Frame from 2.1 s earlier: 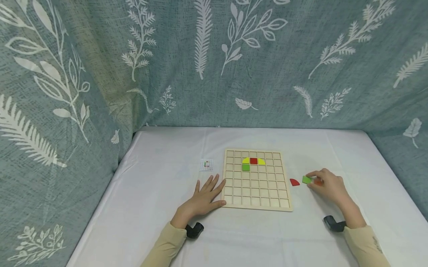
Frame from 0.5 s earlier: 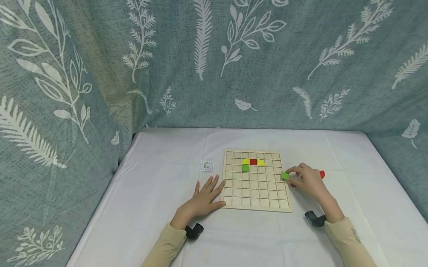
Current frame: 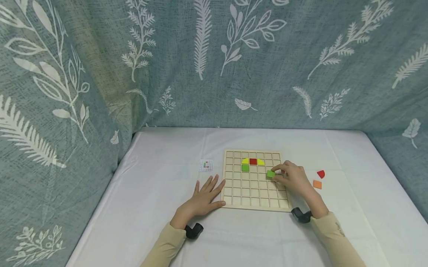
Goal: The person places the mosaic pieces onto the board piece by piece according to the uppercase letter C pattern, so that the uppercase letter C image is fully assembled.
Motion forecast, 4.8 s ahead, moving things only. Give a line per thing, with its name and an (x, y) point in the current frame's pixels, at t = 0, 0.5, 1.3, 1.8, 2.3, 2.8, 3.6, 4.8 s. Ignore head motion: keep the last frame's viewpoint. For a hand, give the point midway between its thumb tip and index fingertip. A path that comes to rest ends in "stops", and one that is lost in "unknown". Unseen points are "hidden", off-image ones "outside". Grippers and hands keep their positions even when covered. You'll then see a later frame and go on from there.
green square tile: (271, 174) (259, 174) (248, 175) stops
right hand: (262, 173) (251, 173) (239, 173) (237, 174) (237, 174) (239, 175) (252, 175) (279, 179)

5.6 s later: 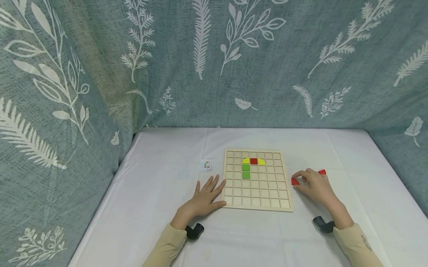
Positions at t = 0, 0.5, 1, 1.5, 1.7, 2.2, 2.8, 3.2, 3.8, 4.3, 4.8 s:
red quarter-circle tile: (295, 182) (295, 181) (288, 177) (273, 174) (267, 175) (256, 177) (251, 181) stops
right hand: (283, 181) (283, 180) (276, 176) (261, 174) (256, 175) (245, 177) (240, 180) (240, 182) (240, 182) (241, 180) (244, 179)

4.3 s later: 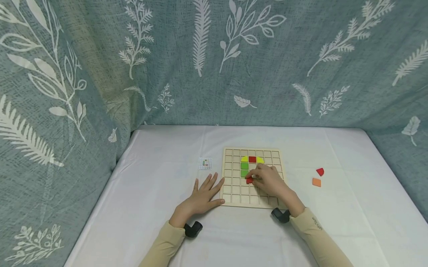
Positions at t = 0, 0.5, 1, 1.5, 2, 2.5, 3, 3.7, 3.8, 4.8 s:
right hand: (240, 179) (242, 177) (242, 177) (240, 177) (236, 179) (235, 180) (237, 180) (244, 178) (246, 178) (278, 178)

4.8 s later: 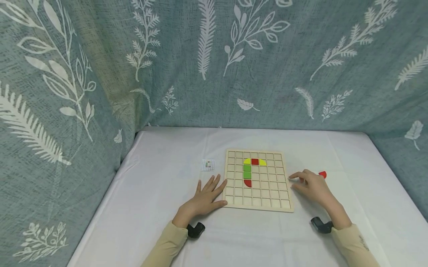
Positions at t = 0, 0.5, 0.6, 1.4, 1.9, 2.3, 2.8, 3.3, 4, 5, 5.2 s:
orange square tile: (319, 185) (319, 185) (319, 185) (322, 185) (310, 184) (295, 179) (281, 178) (268, 180) (258, 183) stops
right hand: (280, 180) (296, 183) (298, 183) (312, 186) (301, 183) (286, 178) (272, 177) (258, 178) (249, 182) (251, 182) (254, 181)

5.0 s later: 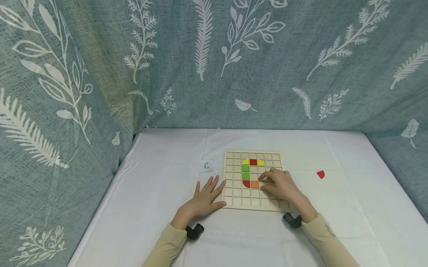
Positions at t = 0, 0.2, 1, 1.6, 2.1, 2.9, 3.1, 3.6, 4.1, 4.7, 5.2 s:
red quarter-circle tile: (321, 174) (321, 174) (321, 174) (321, 174) (322, 173) (321, 174) (319, 174) (310, 172) (301, 174) (287, 176) (273, 181)
right hand: (250, 182) (253, 181) (279, 174) (299, 172) (308, 173) (307, 173) (306, 173) (297, 172) (288, 173) (273, 176) (260, 181)

